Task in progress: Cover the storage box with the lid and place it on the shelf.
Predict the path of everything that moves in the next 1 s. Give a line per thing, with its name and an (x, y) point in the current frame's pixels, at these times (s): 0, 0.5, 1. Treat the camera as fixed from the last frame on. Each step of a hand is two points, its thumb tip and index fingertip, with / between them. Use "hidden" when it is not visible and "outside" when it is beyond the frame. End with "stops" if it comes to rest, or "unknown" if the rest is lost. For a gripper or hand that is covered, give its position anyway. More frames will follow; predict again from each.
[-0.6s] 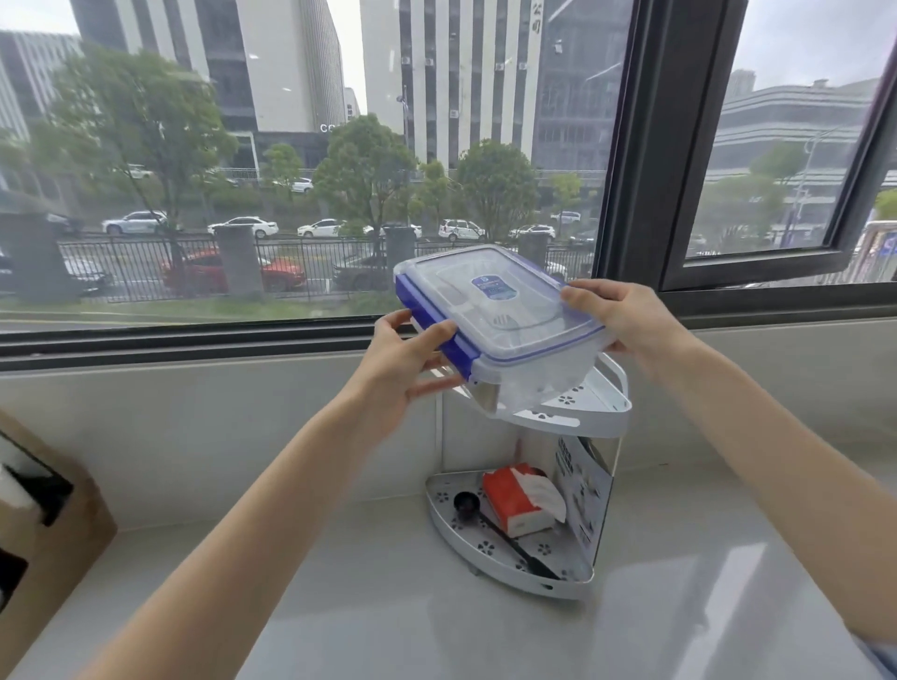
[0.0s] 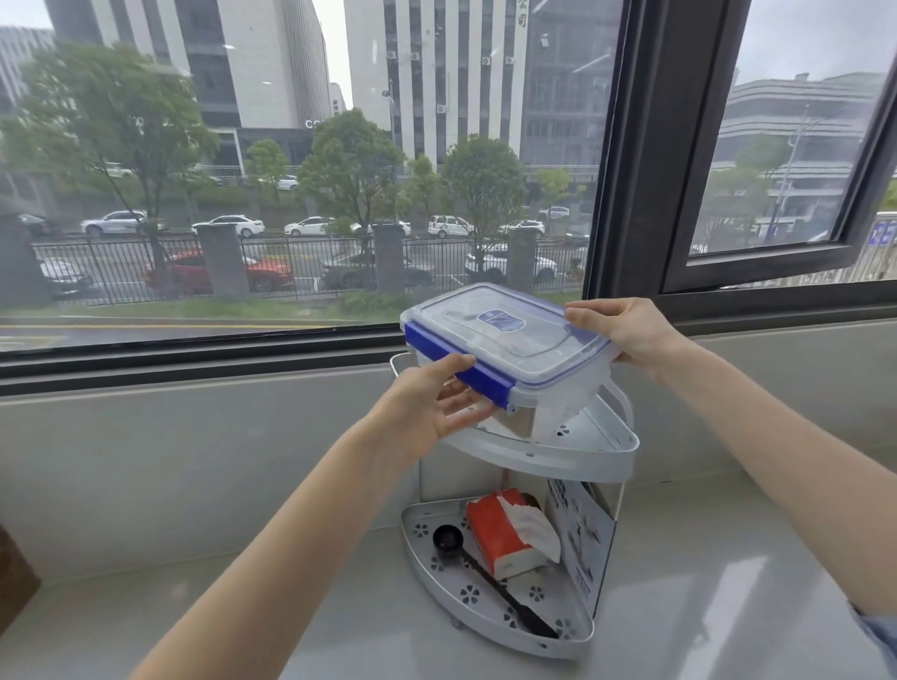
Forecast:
clear plastic storage box with blue-clipped lid: (509, 353) (500, 375) (497, 381)
left hand: (480, 366)/(479, 366) (475, 383)/(479, 385) (461, 392)/(472, 394)
right hand: (559, 312)/(559, 309) (548, 327)/(549, 328) (551, 334)/(543, 336)

